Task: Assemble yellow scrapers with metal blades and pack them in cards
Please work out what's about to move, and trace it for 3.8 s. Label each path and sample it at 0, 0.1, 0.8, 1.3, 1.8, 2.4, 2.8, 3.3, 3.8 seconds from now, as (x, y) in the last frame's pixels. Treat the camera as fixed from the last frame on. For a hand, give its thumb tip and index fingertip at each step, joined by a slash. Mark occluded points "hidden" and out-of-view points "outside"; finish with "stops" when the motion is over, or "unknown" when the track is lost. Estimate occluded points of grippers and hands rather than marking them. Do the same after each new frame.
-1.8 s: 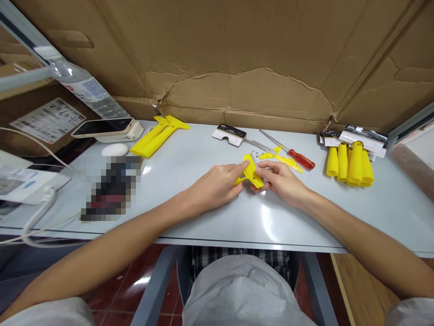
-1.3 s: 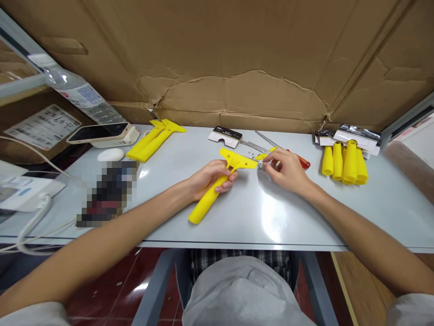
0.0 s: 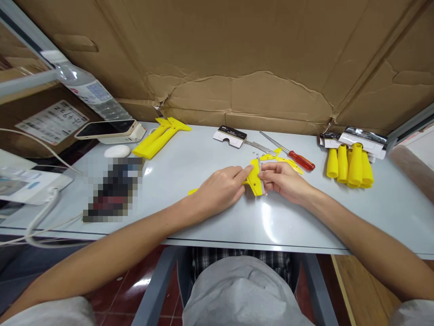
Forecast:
yellow scraper with metal blade: (245, 180) (243, 182) (243, 181) (241, 178) (216, 172) (222, 180) (224, 183) (228, 188) (229, 188)
left hand: (241, 185)/(253, 170) (244, 186)/(254, 171) (244, 186)/(253, 172) (241, 182)/(250, 169) (236, 167)/(232, 169) (241, 171)/(236, 175) (242, 173)/(237, 178) (246, 178)/(242, 184) (248, 179)/(243, 185)
right hand: (255, 177)/(257, 175) (254, 179)/(257, 176) (253, 178)/(254, 166) (259, 164)/(255, 165) (267, 166)/(265, 162) (271, 171)/(266, 171) (273, 170)/(270, 173) (262, 169)/(259, 168) (261, 171)/(258, 169)

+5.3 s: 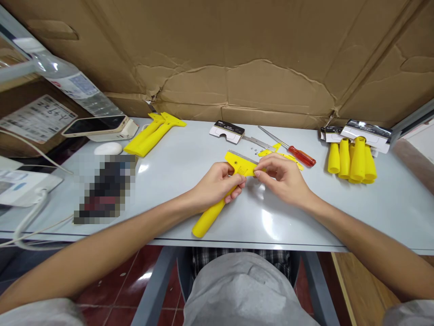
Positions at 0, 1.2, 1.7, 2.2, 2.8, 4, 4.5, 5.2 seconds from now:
yellow scraper with metal blade: (226, 190) (226, 190) (211, 167) (213, 168) (213, 169) stops
red-handled screwdriver: (290, 149) (290, 149) (290, 149) (290, 150) (305, 115) (297, 134) (294, 135) (291, 142)
left hand: (248, 180)/(241, 187) (250, 177)/(241, 184) (228, 150)/(220, 153) (229, 151)/(222, 156) (230, 152)/(224, 155) (232, 158)/(227, 161) stops
right hand: (254, 173)/(254, 174) (255, 173)/(261, 159) (286, 149)/(290, 145) (289, 158)/(295, 150) (318, 123)/(320, 112) (312, 126)/(331, 114) (308, 127)/(327, 115) (302, 141)/(319, 124)

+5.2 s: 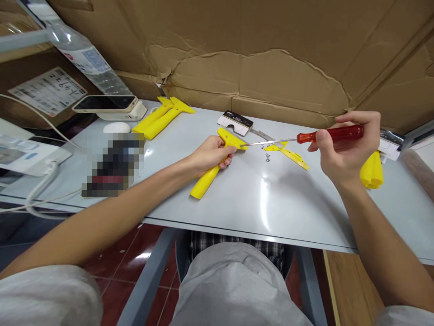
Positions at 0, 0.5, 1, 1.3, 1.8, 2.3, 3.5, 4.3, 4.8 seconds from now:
right hand: (314, 138)/(334, 122) (317, 137)/(332, 124) (311, 139)/(334, 118) (311, 138)/(332, 120) (310, 138)/(331, 121) (309, 137)/(330, 121) (322, 129)/(340, 128) (320, 130)/(336, 129) (311, 148)/(338, 120)

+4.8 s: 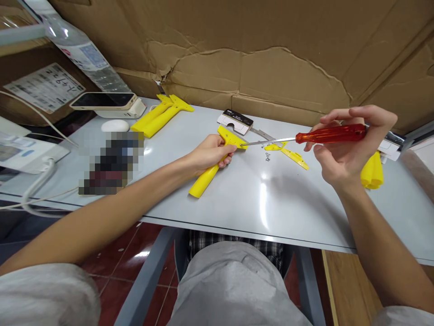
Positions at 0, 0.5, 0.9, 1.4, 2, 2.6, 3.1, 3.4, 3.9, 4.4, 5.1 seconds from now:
right hand: (311, 147)/(340, 119) (328, 134)/(335, 119) (314, 141)/(334, 122) (315, 142)/(336, 125) (312, 136)/(333, 124) (318, 133)/(331, 128) (309, 137)/(328, 131) (313, 141)/(332, 123) (308, 141)/(331, 123) (309, 139)/(329, 122) (306, 138)/(325, 129)

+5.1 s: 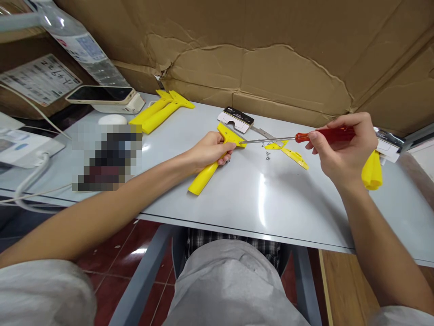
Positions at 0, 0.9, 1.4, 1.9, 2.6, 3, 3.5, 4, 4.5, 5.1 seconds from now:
right hand: (307, 137)/(327, 129) (324, 134)/(330, 124) (319, 131)/(323, 135) (312, 132)/(325, 135) (306, 137)/(328, 126) (304, 141)/(329, 122) (307, 140)/(329, 125) (309, 139)/(333, 120) (309, 140)/(332, 121) (310, 135)/(324, 122)

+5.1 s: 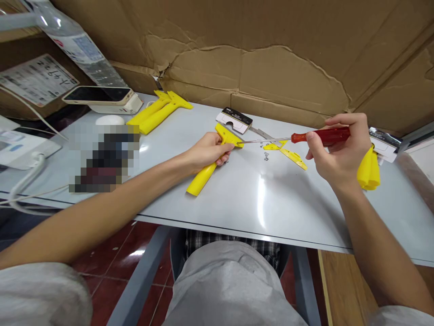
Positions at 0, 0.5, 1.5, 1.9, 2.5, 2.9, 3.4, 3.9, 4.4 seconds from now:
right hand: (308, 136)/(322, 123) (307, 134)/(321, 127) (308, 134)/(321, 134) (305, 142)/(320, 131) (306, 135)/(317, 136) (304, 137)/(317, 129) (302, 144)/(319, 130) (301, 137)/(315, 133) (299, 141)/(310, 140)

